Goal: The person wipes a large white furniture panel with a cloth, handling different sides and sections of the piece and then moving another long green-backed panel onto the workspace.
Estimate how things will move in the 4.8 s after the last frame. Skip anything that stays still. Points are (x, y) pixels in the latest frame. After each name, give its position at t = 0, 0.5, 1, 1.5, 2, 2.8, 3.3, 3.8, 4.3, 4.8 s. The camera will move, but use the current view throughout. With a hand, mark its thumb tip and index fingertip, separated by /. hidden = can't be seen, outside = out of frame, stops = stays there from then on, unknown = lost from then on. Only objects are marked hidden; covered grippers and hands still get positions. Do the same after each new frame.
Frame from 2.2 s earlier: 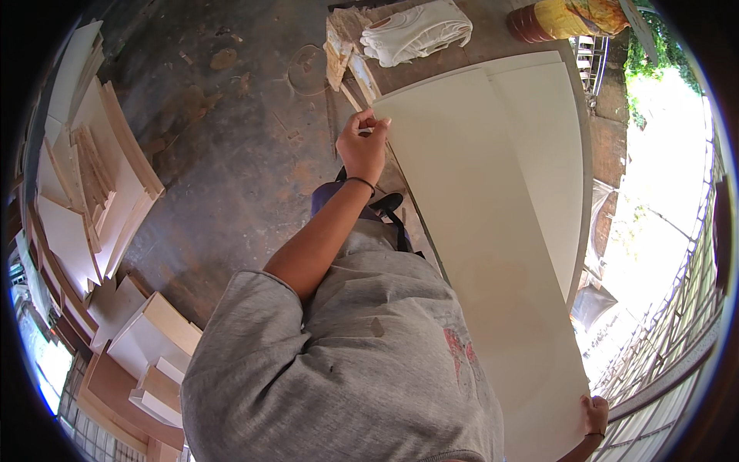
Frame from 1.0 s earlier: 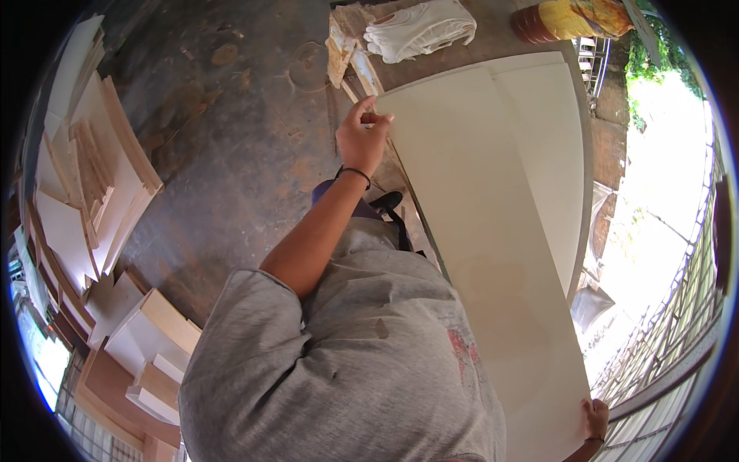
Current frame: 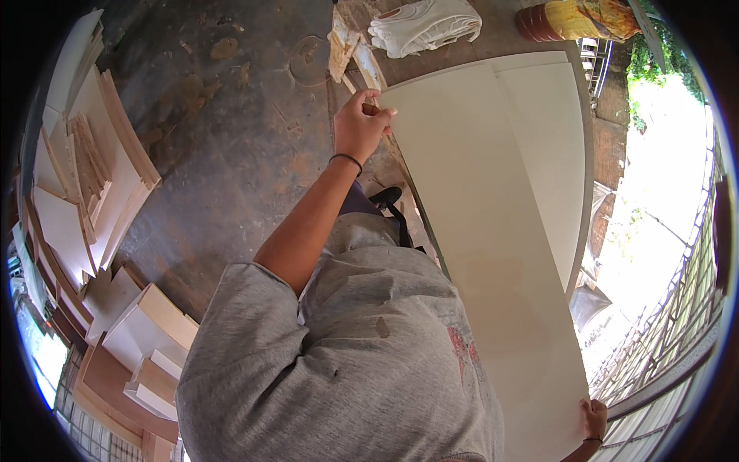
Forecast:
long white green-backed laminate panel: (494, 254) (493, 254) (491, 251) (495, 251) (492, 252) (493, 256) (493, 255) (494, 268) (493, 275) (493, 275)
left hand: (393, 112)/(379, 97) (391, 115)/(378, 98) (389, 109)/(380, 91) (391, 127)/(391, 97) (392, 142)/(388, 97) (391, 140)/(391, 98) (407, 181)/(416, 159) (408, 195)/(424, 172) (423, 229)/(443, 217) (422, 228)/(436, 217)
right hand: (583, 402)/(588, 414) (580, 403)/(586, 413) (580, 401)/(583, 413) (579, 398)/(583, 411) (576, 401)/(579, 413) (574, 398)/(576, 408) (573, 394)/(577, 406) (567, 392)/(573, 403) (563, 393)/(567, 404) (559, 390)/(562, 400)

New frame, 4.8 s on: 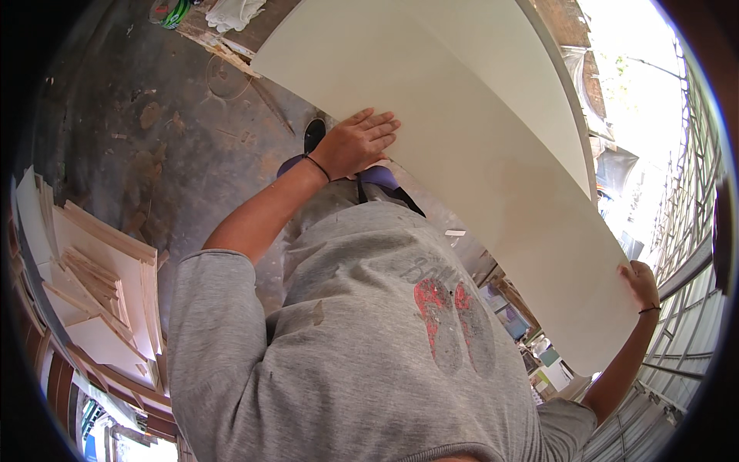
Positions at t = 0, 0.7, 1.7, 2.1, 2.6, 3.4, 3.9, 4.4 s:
left hand: (383, 157)/(390, 139) (411, 172)/(407, 174) (428, 186)/(422, 192) (443, 194)/(439, 201) (439, 193)/(437, 200) (440, 192)/(434, 204) (435, 189)/(429, 201) (430, 189)/(423, 202)
right hand: (620, 267)/(627, 278) (601, 241)/(607, 252) (587, 228)/(595, 235) (584, 225)/(593, 235) (582, 220)/(593, 229) (574, 218)/(582, 213) (568, 217)/(575, 217) (565, 215)/(571, 215)

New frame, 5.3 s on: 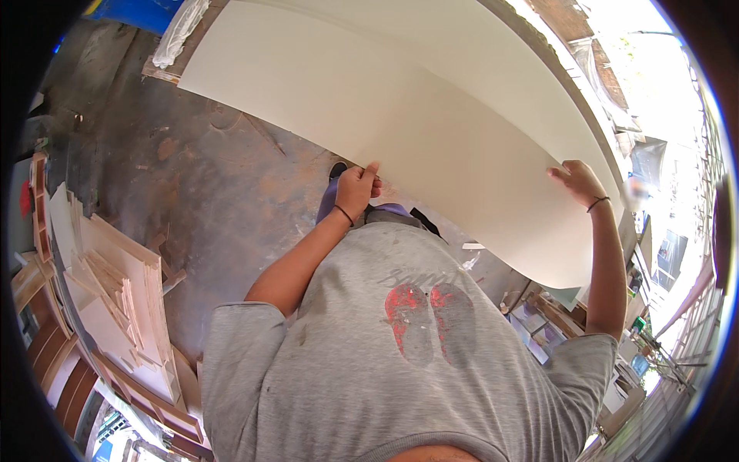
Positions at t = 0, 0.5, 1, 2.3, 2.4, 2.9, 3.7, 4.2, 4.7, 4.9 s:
long white green-backed laminate panel: (421, 133) (429, 131) (434, 153) (488, 174) (489, 174) (497, 183) (494, 186) (498, 179) stops
left hand: (374, 162)/(377, 182) (370, 157)/(371, 176) (353, 149)/(354, 168) (450, 201)/(424, 188) (450, 201)/(425, 187) (461, 225)/(457, 208) (473, 222)/(455, 212) (482, 223)/(468, 214) (498, 236)/(485, 224) (500, 236)/(486, 223)
right hand: (550, 170)/(568, 179) (542, 171)/(558, 176) (564, 200)/(576, 198) (581, 197)/(587, 194) (578, 196)/(584, 194) (564, 190)/(568, 185) (538, 174)/(545, 170) (538, 165)/(540, 153) stops

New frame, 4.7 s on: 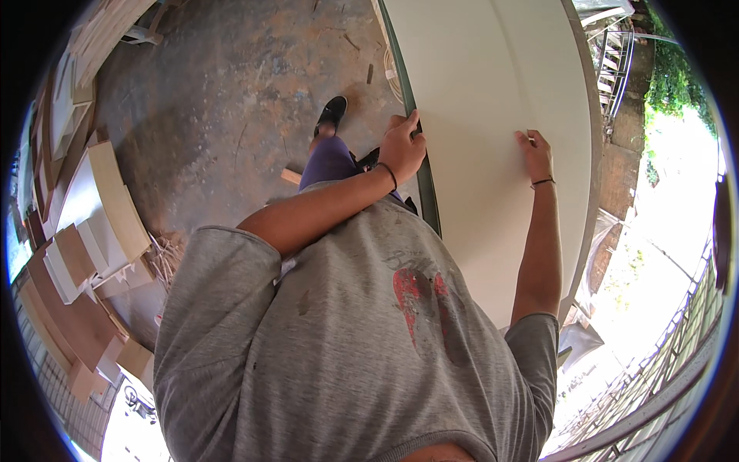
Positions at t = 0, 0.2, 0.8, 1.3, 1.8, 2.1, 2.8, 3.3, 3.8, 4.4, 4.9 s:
long white green-backed laminate panel: (465, 92) (466, 92) (467, 92) (464, 91) (452, 92) (451, 106) (445, 75) (446, 82) (459, 98) (456, 148) (453, 209)
left hand: (420, 135)/(415, 114) (423, 136)/(417, 115) (429, 140)/(416, 114) (425, 138)/(415, 113) (398, 135)/(392, 111) (402, 136)/(396, 113) (409, 144)/(399, 122) (401, 145)/(397, 123) (413, 177)/(410, 148) (421, 232)/(414, 204) (420, 228)/(410, 203)
right hand: (516, 133)/(524, 133) (517, 132)/(525, 134) (520, 133)/(525, 136) (518, 132)/(520, 137) (501, 144)/(510, 139) (502, 165)/(511, 158) (501, 168)/(511, 162) (498, 163)/(510, 155) (507, 161)/(521, 155) (507, 149)/(522, 138) (499, 192)/(516, 169)

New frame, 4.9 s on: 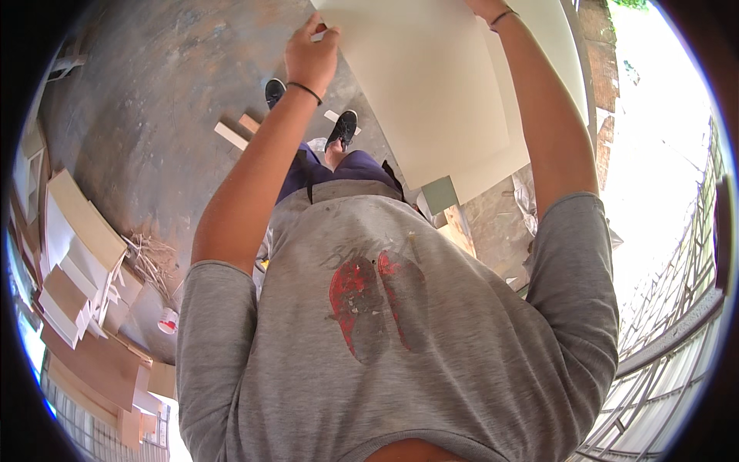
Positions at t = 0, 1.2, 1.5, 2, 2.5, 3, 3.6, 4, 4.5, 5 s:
long white green-backed laminate panel: (387, 17) (387, 23) (392, 12) (387, 8) (382, 13) outside outside outside outside outside
left hand: (341, 31)/(323, 18) (387, 138)/(380, 127) (384, 138)/(375, 122) (380, 137)/(372, 121) (382, 132)/(366, 122) (383, 132)/(374, 124) (313, 79)/(326, 87) (194, 22)/(206, 26) unknown
right hand: outside (447, 34)/(464, 11) (444, 35)/(457, 15) (439, 34)/(454, 14) (445, 39)/(462, 31) (448, 43)/(461, 32) (462, 55)/(473, 43) (462, 42)/(478, 52) (468, 64)/(475, 81) (442, 74)/(455, 90)

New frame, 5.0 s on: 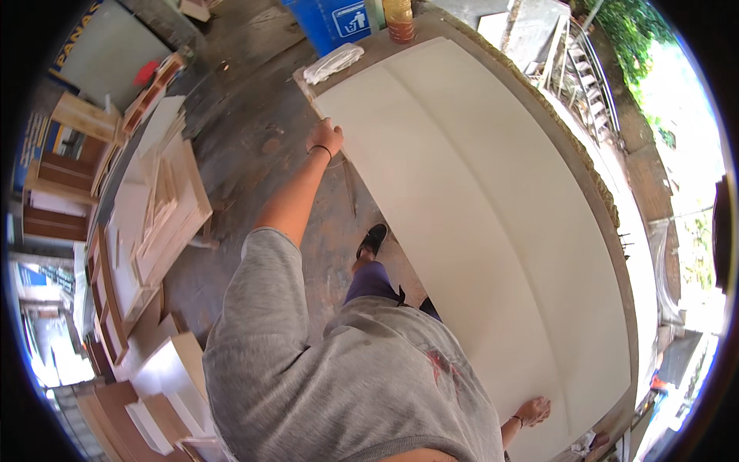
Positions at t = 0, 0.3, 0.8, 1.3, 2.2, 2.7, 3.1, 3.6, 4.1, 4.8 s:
long white green-backed laminate panel: (456, 248) (436, 218) (427, 214) (426, 212) (442, 239) (465, 275) (490, 335) (499, 354) (504, 356) (473, 323)
left hand: (339, 126)/(330, 121) (346, 106)/(338, 98) (347, 109)/(342, 107) (356, 113)/(352, 99) (391, 149)/(399, 124) (421, 199)/(434, 173) (410, 167)/(414, 141) (388, 136)/(391, 115) (437, 167)/(439, 143) (437, 176)/(439, 152)
right hand: (543, 398)/(548, 401) (505, 404)/(507, 416) (489, 399)/(486, 393) (474, 387)/(481, 392) (475, 248)/(499, 264) (499, 310)/(517, 327) (523, 395)/(526, 413) (537, 435)/(528, 452) (562, 417)/(562, 430) (559, 375)/(564, 393)

